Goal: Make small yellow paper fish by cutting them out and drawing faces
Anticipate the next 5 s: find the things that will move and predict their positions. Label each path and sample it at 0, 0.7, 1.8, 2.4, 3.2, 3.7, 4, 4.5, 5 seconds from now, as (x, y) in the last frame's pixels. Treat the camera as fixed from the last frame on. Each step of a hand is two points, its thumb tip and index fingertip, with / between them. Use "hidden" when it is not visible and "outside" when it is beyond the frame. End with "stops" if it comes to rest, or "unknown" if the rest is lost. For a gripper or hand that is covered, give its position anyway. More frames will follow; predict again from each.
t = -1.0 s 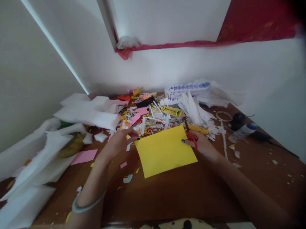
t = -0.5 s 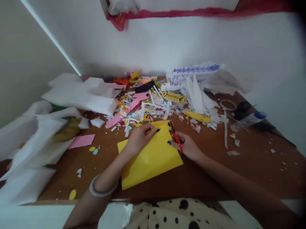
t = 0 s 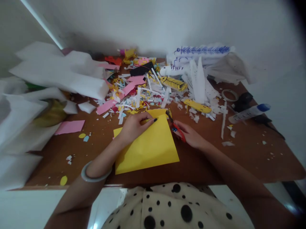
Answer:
yellow paper sheet: (147, 145) (164, 131) (176, 132) (171, 123) (166, 140) (181, 141) (177, 140) (172, 139) (174, 139)
red-handled scissors: (175, 127) (193, 111) (195, 110) (191, 129) (182, 129) (202, 131) (193, 126) (181, 127) (182, 125)
left hand: (154, 120)/(152, 123) (150, 119)/(152, 116) (161, 135)/(153, 135) (161, 126)/(154, 130) (162, 142)/(151, 149) (170, 168)/(173, 150) (169, 160)/(171, 158) (171, 160)/(161, 159) (176, 166)/(180, 148)
right hand: (171, 131)/(172, 132) (181, 118)/(185, 113) (186, 113)/(190, 109) (184, 133)/(190, 127) (175, 133)/(178, 129) (198, 142)/(202, 136) (187, 134)/(191, 129) (182, 130)/(179, 126) (182, 129)/(181, 125)

